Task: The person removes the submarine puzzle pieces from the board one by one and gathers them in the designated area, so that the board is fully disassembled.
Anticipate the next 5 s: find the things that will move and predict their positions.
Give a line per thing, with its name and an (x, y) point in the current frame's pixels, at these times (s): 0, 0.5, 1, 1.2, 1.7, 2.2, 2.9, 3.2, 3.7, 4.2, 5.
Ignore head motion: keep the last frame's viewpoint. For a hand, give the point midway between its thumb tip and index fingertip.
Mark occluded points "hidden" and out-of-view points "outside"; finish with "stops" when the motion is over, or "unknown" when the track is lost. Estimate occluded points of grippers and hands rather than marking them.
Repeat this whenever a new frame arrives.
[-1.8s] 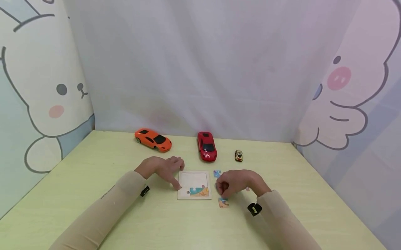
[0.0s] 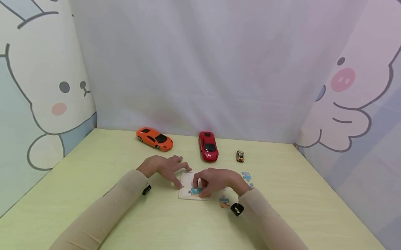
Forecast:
blue puzzle piece: (196, 191) (194, 191) (194, 191) (194, 191) (194, 190) (194, 190) (198, 189) (204, 188) (221, 189) (233, 194) (239, 202)
right hand: (198, 195) (193, 196) (193, 197) (193, 197) (192, 195) (193, 194) (196, 190) (203, 189) (222, 192) (235, 196) (241, 202)

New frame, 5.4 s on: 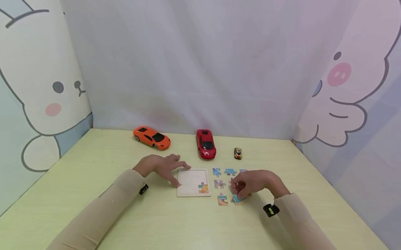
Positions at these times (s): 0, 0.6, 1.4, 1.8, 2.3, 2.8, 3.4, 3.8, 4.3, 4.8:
right hand: (239, 199) (239, 199) (238, 200) (237, 201) (233, 194) (218, 189) (207, 190) (204, 192) stops

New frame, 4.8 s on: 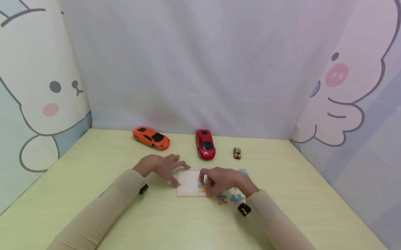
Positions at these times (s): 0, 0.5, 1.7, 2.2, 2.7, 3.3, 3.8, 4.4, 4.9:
orange corner puzzle piece: (204, 188) (202, 187) (218, 177) (230, 183) (239, 191) (251, 194) (251, 197) stops
right hand: (204, 192) (203, 187) (221, 176) (231, 180) (241, 186) (254, 190) (253, 192) stops

